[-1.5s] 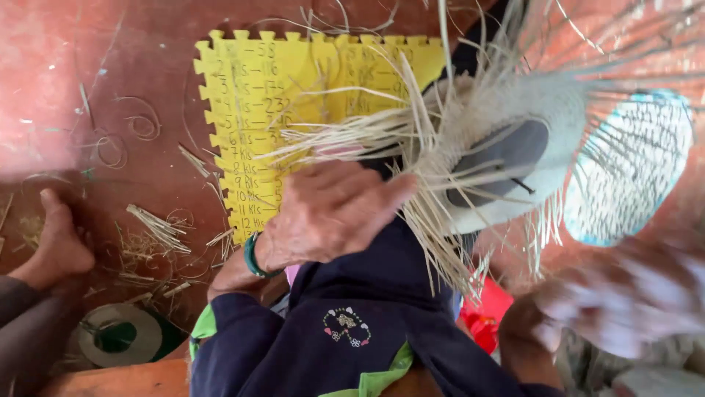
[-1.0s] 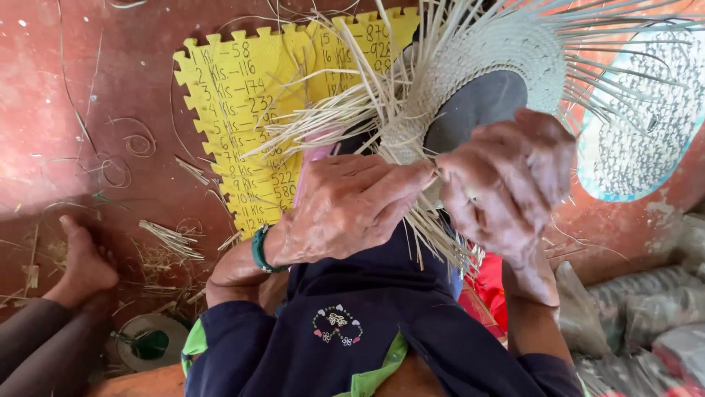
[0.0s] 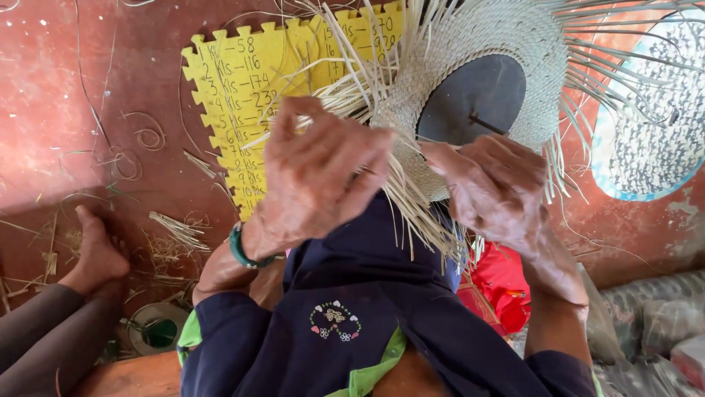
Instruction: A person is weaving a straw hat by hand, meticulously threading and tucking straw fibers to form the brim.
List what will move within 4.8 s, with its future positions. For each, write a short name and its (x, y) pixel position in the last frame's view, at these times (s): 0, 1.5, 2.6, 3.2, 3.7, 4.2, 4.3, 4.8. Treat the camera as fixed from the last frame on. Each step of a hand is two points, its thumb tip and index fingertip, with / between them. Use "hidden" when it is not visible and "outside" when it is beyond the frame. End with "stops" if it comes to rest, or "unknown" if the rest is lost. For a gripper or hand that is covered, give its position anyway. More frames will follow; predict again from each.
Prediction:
partly woven straw hat with dark center disc: (471, 105) (453, 99) (420, 104) (426, 100) (429, 96) (439, 94) (442, 94) (447, 96)
left hand: (386, 136)/(381, 134) (365, 113)/(366, 114) (342, 115)/(347, 107) (358, 106)/(358, 107) (353, 107)/(348, 110) (367, 104)/(369, 103) (367, 104)/(371, 97) (367, 101)/(368, 114)
right hand: (444, 159)/(434, 148) (403, 132)/(390, 133) (349, 105)/(351, 109) (357, 100)/(357, 105) (394, 77)/(398, 80) (379, 86)/(381, 93) (381, 84)/(385, 92) (386, 89)/(391, 91)

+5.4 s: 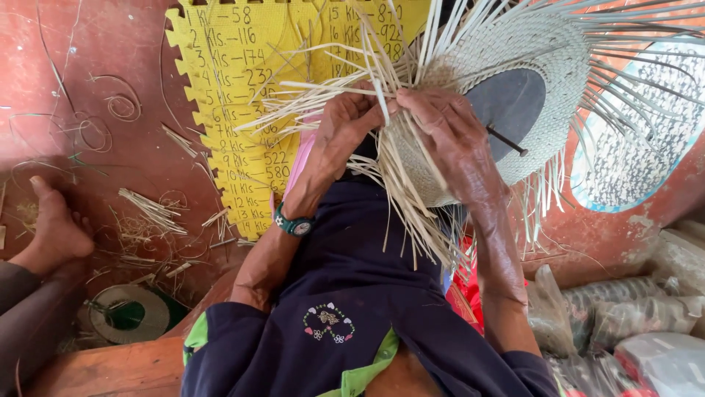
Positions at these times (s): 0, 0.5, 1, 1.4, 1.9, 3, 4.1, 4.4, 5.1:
partly woven straw hat with dark center disc: (493, 119) (495, 116) (494, 118) (494, 116) (498, 115) (492, 139) (478, 159) stops
left hand: (401, 100)/(397, 101) (387, 110)/(390, 127) (383, 121)/(389, 120) (384, 122)/(398, 117) (388, 123)/(399, 128) (399, 127)/(393, 122) (379, 128)/(378, 140) (380, 126)/(376, 153) (384, 124)/(364, 160)
right hand: (419, 120)/(398, 96) (408, 122)/(390, 115) (394, 109)/(388, 97) (403, 119)/(392, 121) (405, 90)/(391, 94) (397, 109)/(397, 92) (395, 129)/(386, 110) (403, 127)/(388, 115) (396, 119)/(387, 114)

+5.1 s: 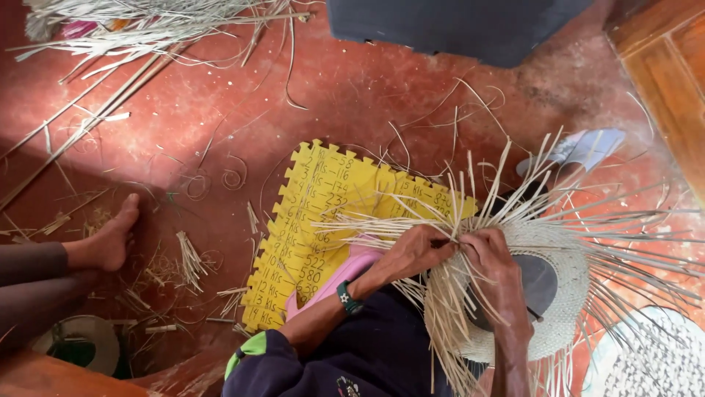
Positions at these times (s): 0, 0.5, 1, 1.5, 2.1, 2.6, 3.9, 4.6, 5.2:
partly woven straw hat with dark center disc: (520, 289) (519, 291) (521, 292) (524, 287) (536, 277) (541, 277) (542, 278) (544, 279) (549, 279)
left hand: (458, 243)/(436, 260) (457, 247)/(457, 238) (456, 249)/(455, 249) (453, 247)/(455, 249) (456, 246)/(460, 254) (469, 247)/(467, 255) (472, 249)/(477, 245) (482, 240)/(478, 245) (478, 249)/(481, 240)
right hand: (463, 246)/(458, 241) (470, 240)/(473, 243) (469, 254)/(465, 238) (465, 261)/(460, 248) (469, 241)/(470, 247) (483, 233)/(472, 240) (487, 232)/(482, 234) (500, 253)/(485, 242) (499, 232)/(499, 229)

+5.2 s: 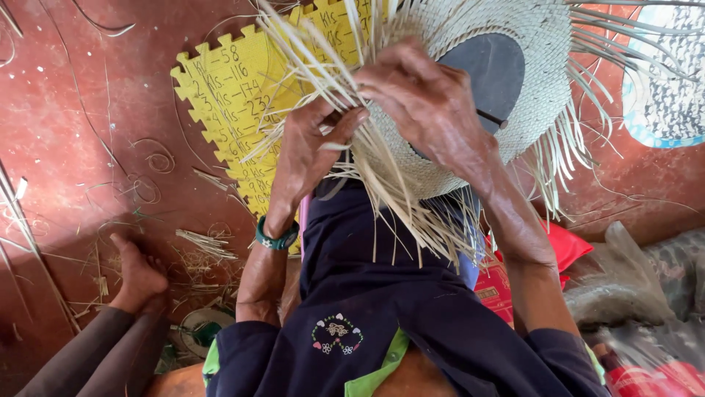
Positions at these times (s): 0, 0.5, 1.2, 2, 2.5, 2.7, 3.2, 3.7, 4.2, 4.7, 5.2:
partly woven straw hat with dark center disc: (470, 94) (469, 96) (467, 97) (462, 101) (464, 99) (461, 99) (459, 101) (455, 102) (455, 102) (458, 99) (452, 102)
left hand: (366, 115)/(365, 96) (367, 105)/(347, 120) (369, 106)/(355, 126) (372, 109)/(365, 118) (365, 121)/(352, 129) (367, 116)/(353, 108) (360, 125)/(355, 115) (359, 117)/(361, 126) (340, 125)/(343, 132) (340, 129)/(350, 133) (338, 129)/(343, 139)
right hand: (370, 79)/(365, 75) (384, 79)/(389, 88) (395, 124)/(387, 122) (428, 284)/(425, 284) (388, 109)/(367, 98) (379, 102)/(348, 99) (352, 121)/(347, 131) (318, 163)/(306, 168) (335, 171)/(322, 174) (358, 121)/(351, 118) (340, 124)/(335, 117)

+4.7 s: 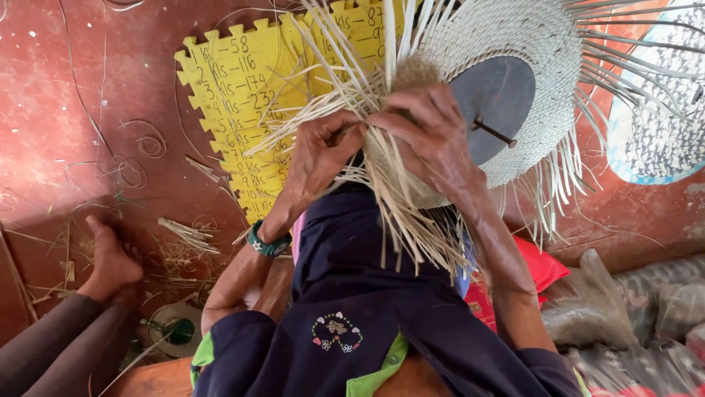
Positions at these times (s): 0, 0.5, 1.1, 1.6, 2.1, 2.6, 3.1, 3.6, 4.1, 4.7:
left hand: (361, 129)/(370, 135) (361, 129)/(364, 140) (367, 119)/(368, 131) (362, 116)/(364, 126) (370, 120)/(372, 121) (375, 111)/(377, 119) (376, 118)/(379, 114) (373, 115)/(376, 117) (375, 103)/(381, 98) (372, 103)/(377, 74)
right hand: (381, 123)/(374, 120) (368, 123)/(364, 116) (378, 120)/(372, 119) (376, 123)/(375, 125) (366, 97)/(370, 96) (385, 122)/(387, 105) (366, 104)/(378, 93) (383, 112)/(380, 112) (404, 125)/(395, 123) (377, 71)/(375, 65)

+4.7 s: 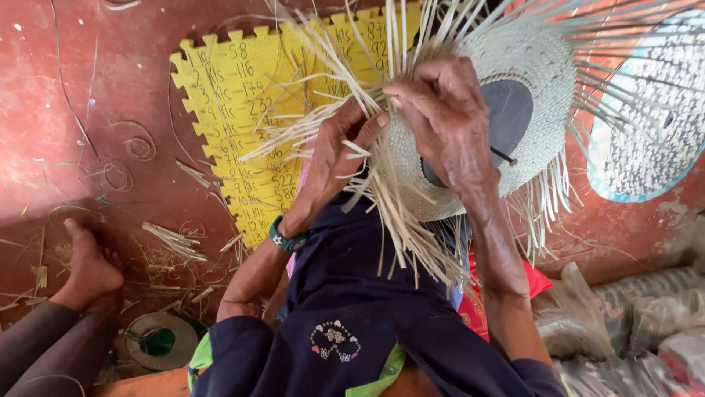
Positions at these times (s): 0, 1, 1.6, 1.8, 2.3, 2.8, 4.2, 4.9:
partly woven straw hat with dark center disc: (481, 130) (488, 127) (489, 126) (487, 125) (486, 126) (483, 128) (520, 128) (503, 128)
left hand: (389, 117)/(393, 89) (404, 132)/(404, 129) (404, 122)/(408, 125) (398, 129)/(394, 137) (391, 125)/(387, 125) (390, 114)/(388, 98) (411, 132)/(400, 126) (389, 130)/(380, 120)
right hand: (393, 86)/(393, 81) (396, 126)/(405, 128) (412, 105)/(420, 104) (399, 105)/(410, 97) (377, 108)/(382, 106) (395, 91)/(398, 72) (459, 185)/(435, 157) (454, 151)/(441, 139)

